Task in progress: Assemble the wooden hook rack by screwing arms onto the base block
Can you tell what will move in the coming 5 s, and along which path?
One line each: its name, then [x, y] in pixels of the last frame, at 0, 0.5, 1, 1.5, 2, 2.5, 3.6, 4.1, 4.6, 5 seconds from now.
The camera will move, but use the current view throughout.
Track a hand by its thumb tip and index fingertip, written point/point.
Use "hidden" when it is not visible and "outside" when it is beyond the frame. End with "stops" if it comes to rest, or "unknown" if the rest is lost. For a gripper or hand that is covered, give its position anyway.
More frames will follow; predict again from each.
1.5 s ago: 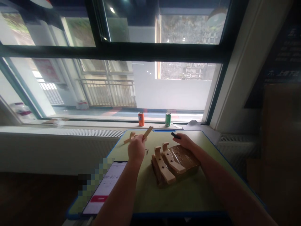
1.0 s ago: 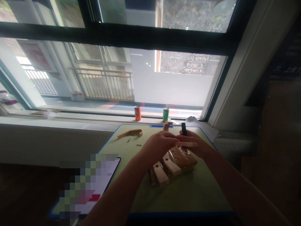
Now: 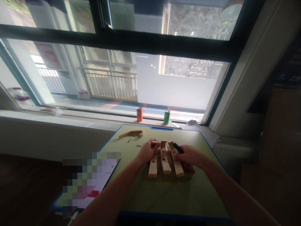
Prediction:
black-handled screwdriver: [179, 149] [179, 150] [195, 144] [199, 147] [197, 145] [198, 144] [199, 145] [199, 144] [193, 128] [187, 134]
small dark screw: [138, 146] [138, 146] [144, 148] [151, 133] [177, 150] [176, 150] stops
left hand: [159, 143]/[159, 144] [154, 143]/[157, 135] [142, 146]/[144, 147] [152, 135]/[152, 133] [174, 149]/[174, 151] [171, 148]/[174, 151] [177, 150]/[177, 153] [175, 151]/[178, 151] [185, 142]/[182, 137] [183, 142]/[180, 142]
right hand: [176, 157]/[177, 159] [174, 155]/[176, 157] [193, 142]/[194, 146] [197, 142]/[198, 145] [195, 140]/[196, 144] [196, 140]/[197, 143] [198, 140]/[197, 143] [197, 140]/[197, 143] [190, 132]/[188, 128] [183, 138]/[182, 134]

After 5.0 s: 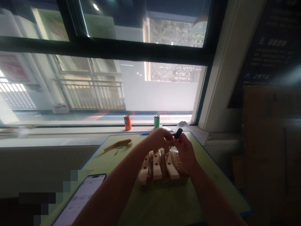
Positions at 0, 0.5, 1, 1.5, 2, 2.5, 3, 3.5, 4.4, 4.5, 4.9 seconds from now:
black-handled screwdriver: [177, 136] [174, 138] [174, 139] [173, 141] [172, 139] [172, 147] [170, 139] [167, 139] stops
left hand: [174, 145]/[171, 145] [170, 145]/[169, 146] [164, 135]/[164, 136] [176, 133]/[173, 132] [174, 136]/[177, 134] [176, 141]/[173, 142] [170, 132]/[172, 131] [166, 131]/[169, 130] stops
right hand: [173, 140]/[172, 136] [171, 141]/[171, 138] [171, 141]/[171, 138] [171, 142]/[171, 140] [171, 144]/[168, 143] [171, 149]/[168, 149] [168, 145]/[165, 141] [168, 144]/[166, 142] [167, 146]/[165, 144] stops

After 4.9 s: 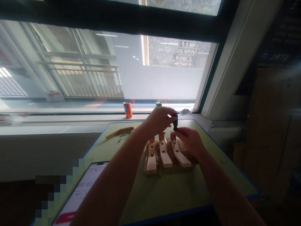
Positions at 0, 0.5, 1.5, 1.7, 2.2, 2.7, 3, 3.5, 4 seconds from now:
left hand: [176, 119]/[179, 117] [177, 119]/[181, 118] [181, 119]/[182, 118] [183, 121]/[187, 115] [185, 123]/[180, 123] [183, 124]/[183, 119] [183, 124]/[189, 119] [182, 122]/[183, 116] [183, 122]/[182, 121]
right hand: [176, 133]/[174, 131] [177, 133]/[174, 132] [176, 136]/[175, 134] [176, 137]/[175, 136] [176, 137]/[176, 137] stops

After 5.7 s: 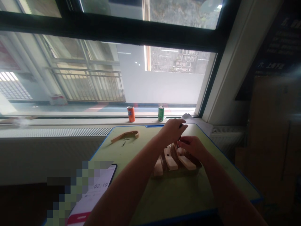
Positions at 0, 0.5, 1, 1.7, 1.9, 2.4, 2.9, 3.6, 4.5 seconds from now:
black-handled screwdriver: [180, 134] [181, 133] [181, 133] [180, 133] [180, 133] [183, 133] [181, 135] [181, 134] [190, 133]
left hand: [188, 125]/[188, 124] [189, 126]/[188, 125] [189, 128]/[188, 125] [188, 127]/[184, 126] [186, 130]/[178, 133] [185, 131]/[180, 135] [187, 127]/[179, 131] [187, 133]/[186, 130] [146, 147]/[143, 147]
right hand: [179, 142]/[177, 143] [179, 142]/[178, 142] [179, 143]/[178, 144] [178, 142]/[181, 144] [177, 143]/[182, 144] [178, 142]/[184, 145] [177, 142]/[182, 145] [179, 141]/[179, 144] [190, 135]/[187, 137]

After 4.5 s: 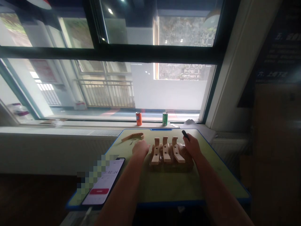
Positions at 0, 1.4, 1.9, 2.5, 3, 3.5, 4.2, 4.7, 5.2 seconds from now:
black-handled screwdriver: [186, 136] [180, 142] [180, 147] [180, 139] [179, 134] [178, 136] stops
small dark screw: hidden [171, 145] [174, 150] [177, 152] stops
left hand: [149, 146]/[146, 146] [171, 144]/[172, 145] [172, 149]/[174, 148] [173, 138]/[173, 135] [184, 134]/[179, 135] [181, 135]/[177, 135] [181, 135]/[177, 136] [180, 134]/[177, 135] [181, 131]/[175, 134]
right hand: [185, 138]/[184, 140] [177, 146]/[176, 145] [178, 152]/[176, 151] [181, 142]/[176, 140] [180, 140]/[178, 137] [179, 140]/[177, 137] stops

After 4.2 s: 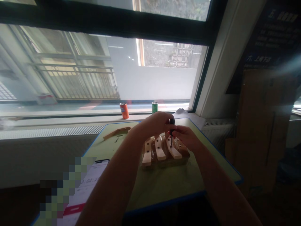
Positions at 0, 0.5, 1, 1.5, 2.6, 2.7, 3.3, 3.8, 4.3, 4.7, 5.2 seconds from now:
left hand: [176, 127]/[171, 128] [175, 126]/[171, 128] [176, 122]/[168, 126] [178, 122]/[169, 123] [172, 124]/[170, 124] [172, 124]/[171, 127] [176, 126]/[177, 124] [170, 123]/[173, 123] [173, 126]/[172, 127] [171, 124]/[166, 125] [173, 126]/[165, 128]
right hand: [173, 134]/[169, 129] [173, 133]/[168, 129] [171, 134]/[169, 130] [170, 136]/[167, 134] [168, 140]/[168, 133] [169, 138]/[168, 132] [169, 136]/[167, 135] [171, 134]/[167, 132] [170, 137]/[169, 135] [169, 139]/[170, 135] [167, 139]/[172, 136]

